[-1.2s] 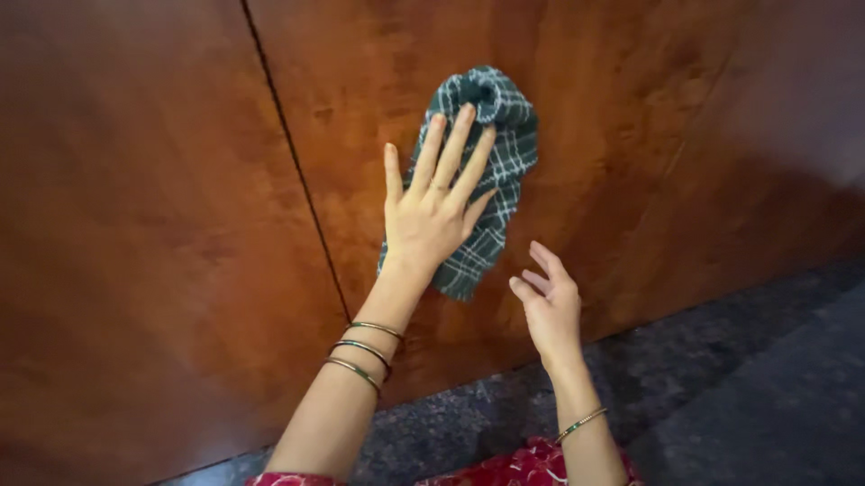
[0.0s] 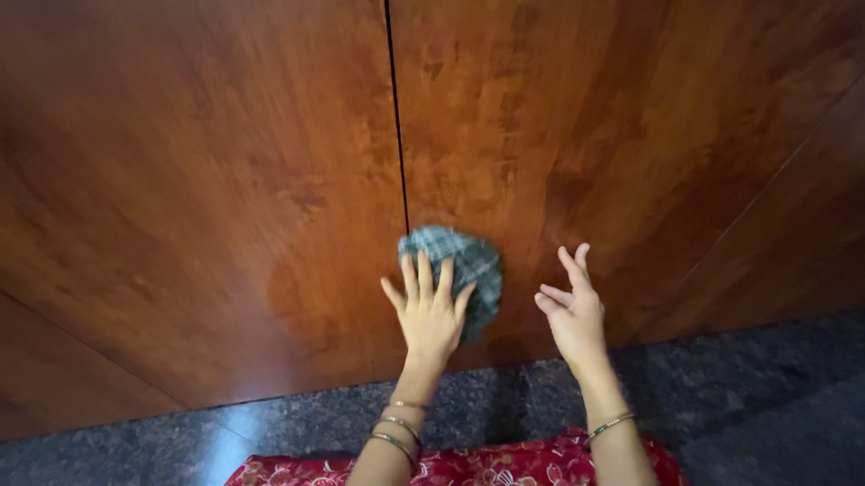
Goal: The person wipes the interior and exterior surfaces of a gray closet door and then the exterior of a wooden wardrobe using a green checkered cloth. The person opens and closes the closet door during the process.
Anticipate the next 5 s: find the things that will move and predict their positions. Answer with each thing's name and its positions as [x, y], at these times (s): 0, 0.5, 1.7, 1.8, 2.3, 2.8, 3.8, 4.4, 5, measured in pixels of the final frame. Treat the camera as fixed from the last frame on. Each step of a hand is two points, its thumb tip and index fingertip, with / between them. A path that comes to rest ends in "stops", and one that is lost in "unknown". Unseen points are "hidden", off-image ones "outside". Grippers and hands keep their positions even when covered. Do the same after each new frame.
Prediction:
green checkered cloth: [456, 278] [453, 308] [456, 267] [464, 299] [484, 242] [502, 314] [629, 229] [646, 297] [594, 339]
left hand: [471, 285]/[447, 255] [464, 315]/[446, 287] [460, 285]/[455, 249] [460, 314]/[470, 280] [483, 268]/[485, 229] [494, 317]/[534, 295] [609, 255]/[647, 209] [634, 296]/[694, 271] [603, 348]/[652, 324]
right hand: [540, 297]/[564, 247] [540, 302]/[568, 248] [540, 316]/[549, 275] [542, 317]/[552, 276] [557, 316]/[566, 282] [571, 328]/[584, 302] [619, 351]/[628, 328] [670, 381]/[678, 358] [678, 387]/[683, 365]

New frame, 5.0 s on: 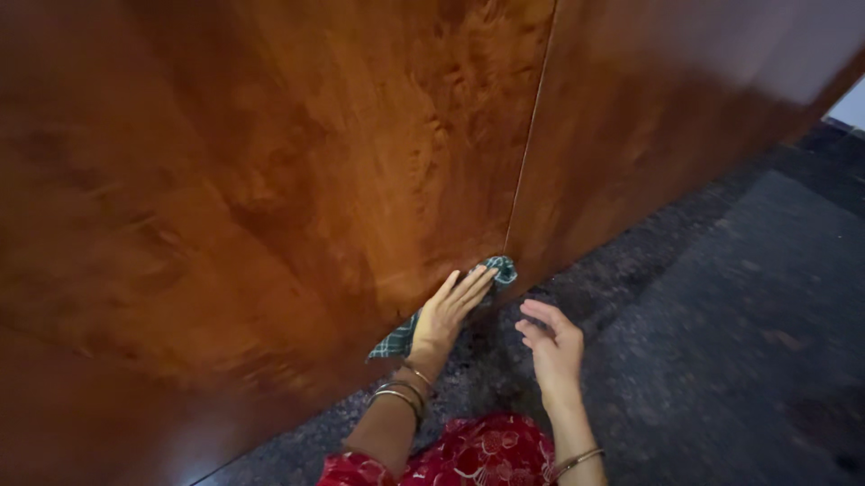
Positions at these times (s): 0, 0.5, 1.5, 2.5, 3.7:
green checkered cloth: [453, 304] [486, 252] [380, 339] [293, 304] [352, 379]
left hand: [464, 308]/[496, 273] [470, 268]/[501, 230] [378, 338]/[415, 306] [303, 323]/[281, 292] [229, 418]/[247, 364]
right hand: [525, 324]/[526, 302] [494, 327]/[493, 306] [471, 319]/[470, 297] [420, 324]/[417, 304] [363, 403]/[340, 402]

